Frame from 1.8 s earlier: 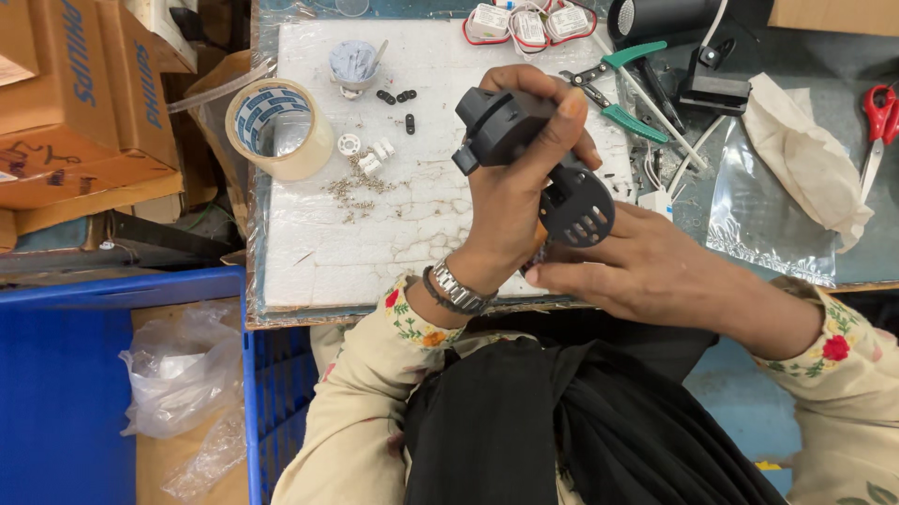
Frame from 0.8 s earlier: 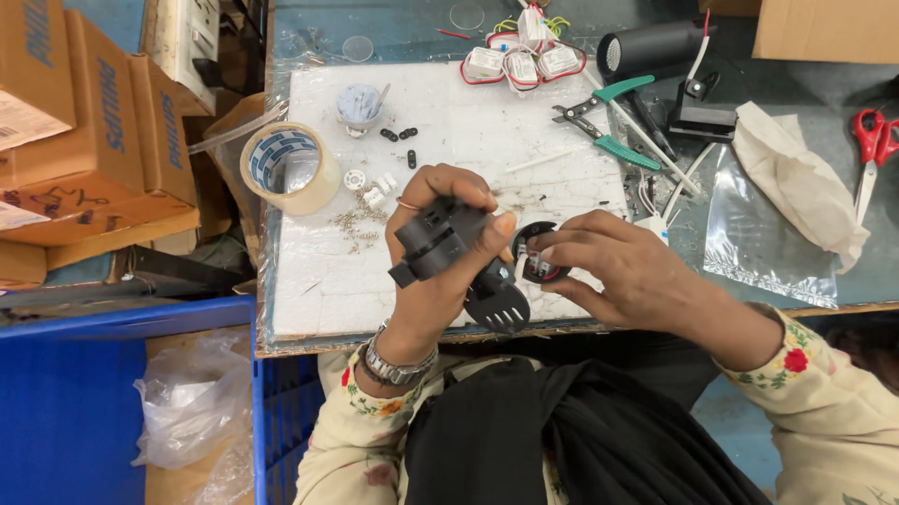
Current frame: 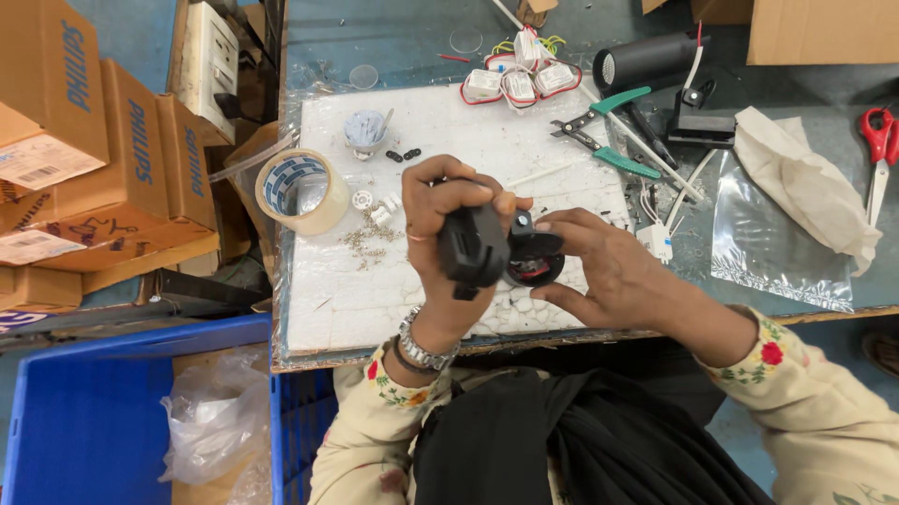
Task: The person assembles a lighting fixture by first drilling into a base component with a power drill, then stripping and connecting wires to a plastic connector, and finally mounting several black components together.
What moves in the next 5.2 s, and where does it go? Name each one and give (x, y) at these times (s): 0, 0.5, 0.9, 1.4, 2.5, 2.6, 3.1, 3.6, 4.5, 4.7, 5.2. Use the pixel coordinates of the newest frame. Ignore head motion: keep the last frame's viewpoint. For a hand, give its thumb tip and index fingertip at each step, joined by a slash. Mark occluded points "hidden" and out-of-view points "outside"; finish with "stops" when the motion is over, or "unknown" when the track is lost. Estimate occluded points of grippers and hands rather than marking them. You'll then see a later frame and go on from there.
black track adapter with arm and vented cap: (480, 247) (534, 268) (537, 286) (562, 268) (567, 198) (574, 196) (637, 183) (626, 220) (693, 247) (686, 260) (658, 277)
black cylindrical lamp housing: (534, 264) (555, 264) (555, 264) (555, 264) (555, 264) (555, 264) (536, 256) (554, 264) (545, 265) stops
left hand: (510, 200)/(489, 187) (528, 287)/(556, 228) (532, 281)/(547, 262) (537, 272)/(580, 252) (549, 222)/(570, 149) (559, 225)/(572, 144) (560, 288)/(536, 200) (607, 296)/(550, 241) (611, 287)/(592, 233) (611, 291)/(595, 236) (609, 298)/(593, 247)
right hand: (533, 298)/(539, 235) (559, 251)/(565, 235) (568, 257)/(585, 231) (575, 238)/(587, 221) (618, 271)/(622, 151) (574, 261)/(590, 159) (630, 203)/(654, 158) (619, 233)/(640, 196) (706, 276)/(715, 207) (676, 285)/(688, 222) (640, 301)/(656, 246)

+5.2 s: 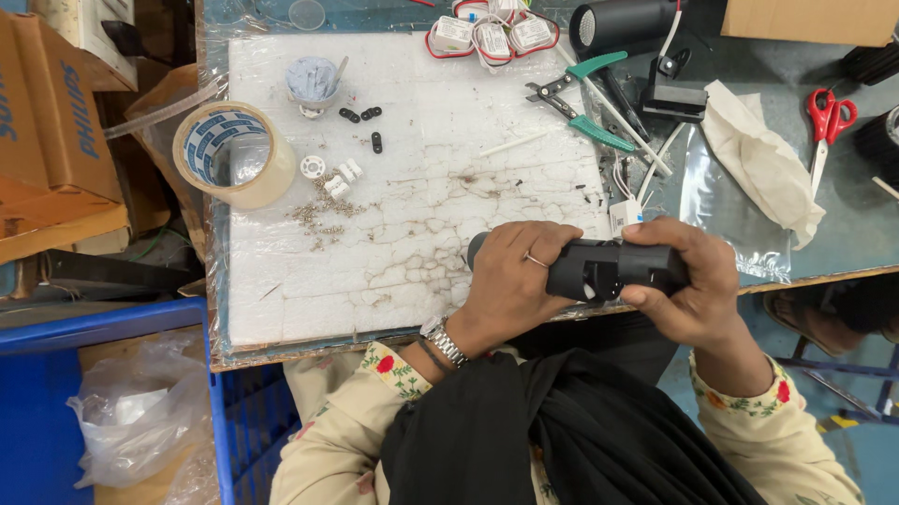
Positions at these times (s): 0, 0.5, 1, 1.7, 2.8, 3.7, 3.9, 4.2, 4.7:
black track adapter with arm and vented cap: (641, 268) (618, 254) (618, 277) (618, 292) (607, 280) (572, 285) (565, 203) (559, 163) (552, 174)
black cylindrical lamp housing: (534, 264) (548, 258) (550, 273) (524, 272) (517, 260) (506, 230) (513, 235) (512, 226) (512, 236)
left hand: (585, 285)/(575, 233) (573, 278)/(566, 225) (575, 295)/(572, 241) (569, 300)/(566, 250) (568, 284)/(560, 235) (538, 249)/(533, 214) (538, 245)/(528, 228) (538, 243)/(527, 225) (543, 256)/(519, 219)
right hand: (621, 292)/(640, 234) (595, 265)/(611, 214) (590, 293)/(603, 236) (600, 312)/(611, 257) (581, 292)/(613, 239) (550, 319)/(518, 246) (579, 182)/(540, 200) (582, 109)/(539, 169) (585, 124)/(533, 182)

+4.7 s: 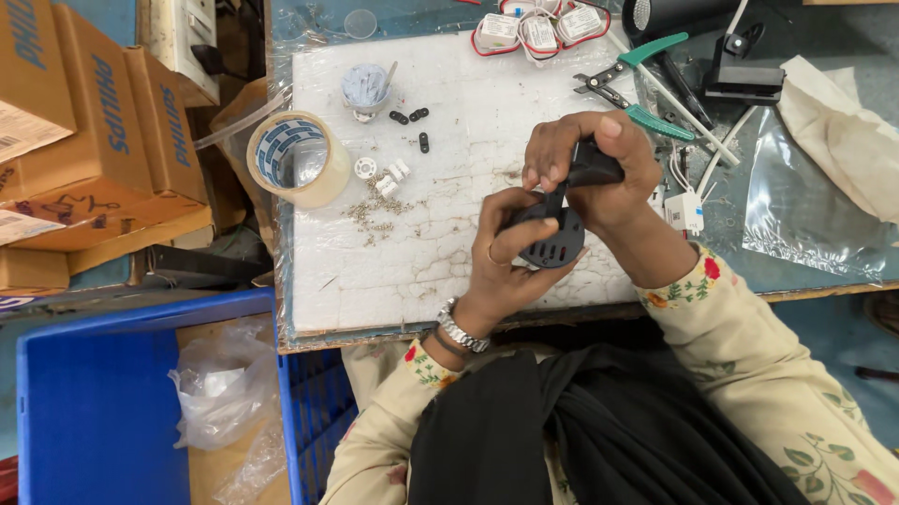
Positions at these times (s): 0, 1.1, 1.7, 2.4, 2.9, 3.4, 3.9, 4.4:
black track adapter with arm and vented cap: (582, 175) (569, 178) (509, 186) (509, 175) (513, 179) (515, 167) (499, 160) (504, 163)
black cylindrical lamp housing: (541, 238) (544, 247) (510, 257) (514, 249) (510, 251) (515, 243) (506, 234) (499, 238)
green electric screwdriver: hidden hidden hidden hidden hidden hidden (760, 47) (728, 141)
left hand: (581, 257)/(549, 221) (583, 270)/(554, 231) (553, 269)/(515, 238) (546, 268)/(543, 253) (540, 265)/(535, 251) (545, 254)/(536, 244) (535, 244)/(524, 233) (539, 254)/(526, 242)
right hand: (613, 124)/(564, 184) (594, 121)/(542, 187) (602, 159)/(605, 136) (575, 217)/(608, 185) (551, 253)/(564, 232) outside outside/(880, 30) outside/(789, 122)

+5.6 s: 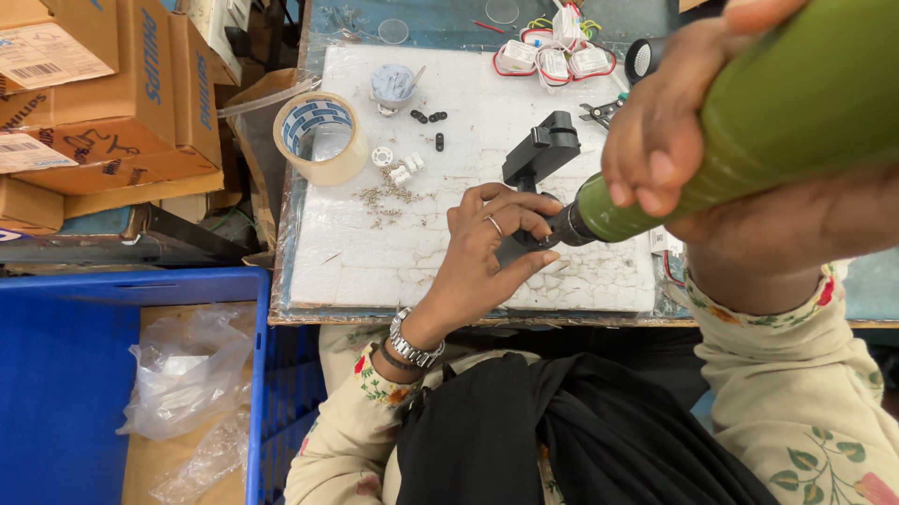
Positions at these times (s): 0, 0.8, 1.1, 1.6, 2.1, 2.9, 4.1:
green electric screwdriver: (744, 126) (787, 91) (750, 99) (774, 108) (838, 157) (767, 137) (758, 59)
left hand: (551, 262)/(539, 242) (542, 261)/(532, 244) (543, 261)/(536, 244) (543, 263)/(534, 246) (556, 263)/(551, 236) (564, 240)/(551, 227) (571, 243)/(554, 208)
right hand: outside/(720, 43) outside/(839, 27) (844, 86)/(745, 68) (820, 122)/(750, 84) outside/(824, 110) outside/(822, 101) outside/(717, 29)

